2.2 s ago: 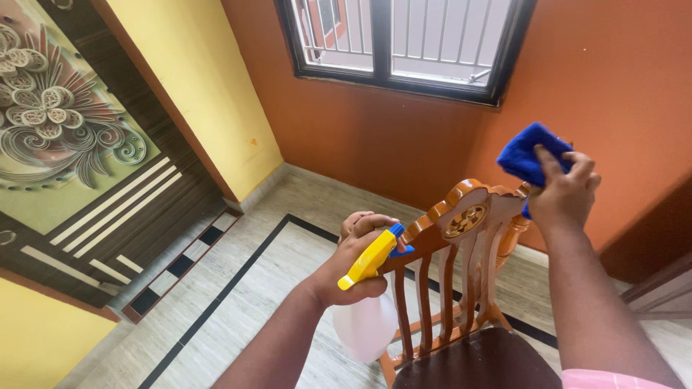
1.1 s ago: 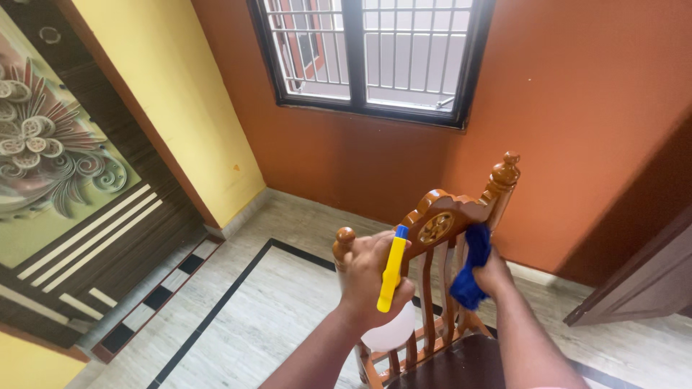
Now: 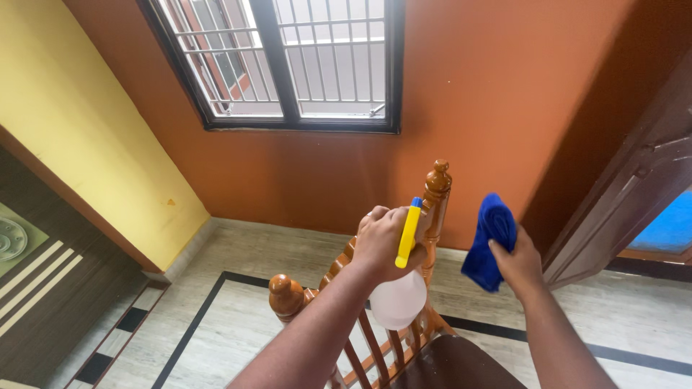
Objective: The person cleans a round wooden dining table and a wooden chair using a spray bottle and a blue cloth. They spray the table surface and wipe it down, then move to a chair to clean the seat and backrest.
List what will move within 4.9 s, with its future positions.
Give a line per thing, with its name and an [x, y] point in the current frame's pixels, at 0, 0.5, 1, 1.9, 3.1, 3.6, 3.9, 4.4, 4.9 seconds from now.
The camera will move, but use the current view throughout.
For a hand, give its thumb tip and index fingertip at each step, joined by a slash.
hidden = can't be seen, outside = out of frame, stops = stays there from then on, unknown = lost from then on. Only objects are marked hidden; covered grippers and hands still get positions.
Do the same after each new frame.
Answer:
white spray bottle with yellow and blue head: [400, 276] [392, 281] [386, 279] [387, 277] [393, 271] [397, 262] [395, 262] [395, 269] [406, 301]
blue cloth: [490, 242] [424, 169] [434, 199] [454, 179] [451, 194] [439, 236] [446, 256] [431, 189] [434, 220]
left hand: [419, 251]/[412, 214] [411, 238]/[404, 212] [409, 235]/[398, 212] [413, 241]/[398, 220] [405, 248]/[404, 213] [404, 245]/[404, 208] [400, 244]/[402, 209] [405, 247]/[405, 211] [412, 299]/[417, 254]
right hand: [492, 242]/[504, 221] [431, 193]/[419, 167] [428, 225]/[415, 206] [454, 195]/[471, 163] [449, 218]/[466, 187] [425, 257]/[439, 231] [451, 268]/[455, 239] [438, 215]/[427, 192] [426, 248]/[433, 221]

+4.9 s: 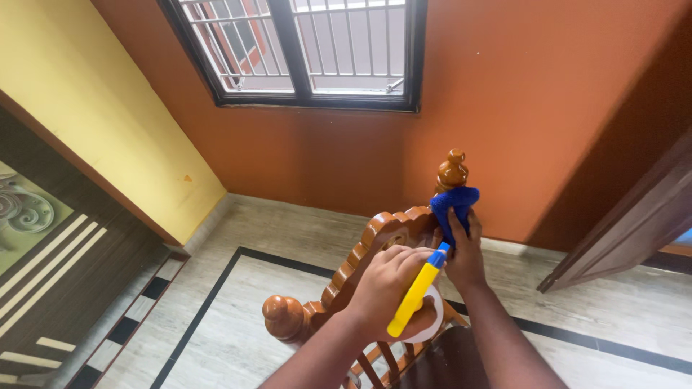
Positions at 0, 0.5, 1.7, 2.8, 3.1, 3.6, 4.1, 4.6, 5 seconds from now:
white spray bottle with yellow and blue head: [418, 308] outside outside hidden outside outside outside outside outside
blue cloth: [453, 211] [444, 224] outside hidden hidden hidden hidden hidden hidden
left hand: [425, 305]/[435, 257] [321, 370]/[352, 315] outside/[405, 371] unknown
right hand: [443, 240]/[452, 212] [437, 241]/[457, 199] outside/[459, 377] unknown

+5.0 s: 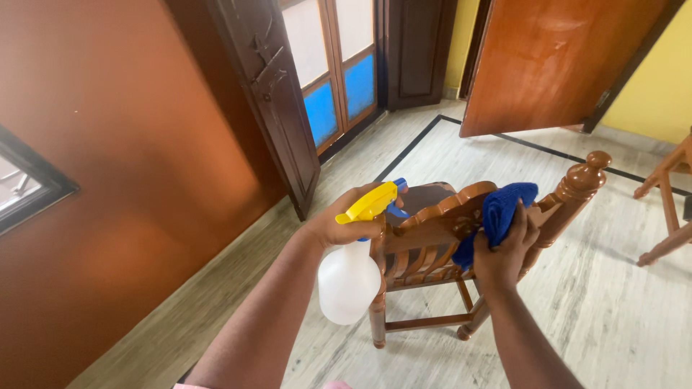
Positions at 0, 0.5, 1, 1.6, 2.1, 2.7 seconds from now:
white spray bottle with yellow and blue head: [353, 259] [372, 262] [376, 264] [419, 292] [436, 296] [442, 296]
blue cloth: [497, 219] [430, 245] [488, 252] [592, 315] [617, 327] [610, 318]
left hand: [379, 231]/[402, 199] [395, 225]/[420, 201] [400, 230]/[422, 201] [435, 277]/[441, 246] [459, 262]/[455, 233] [470, 267]/[467, 240]
right hand: [483, 235]/[524, 201] [417, 267]/[441, 239] [492, 269]/[485, 243] [593, 313]/[627, 291] [620, 326]/[655, 307] [609, 315]/[642, 298]

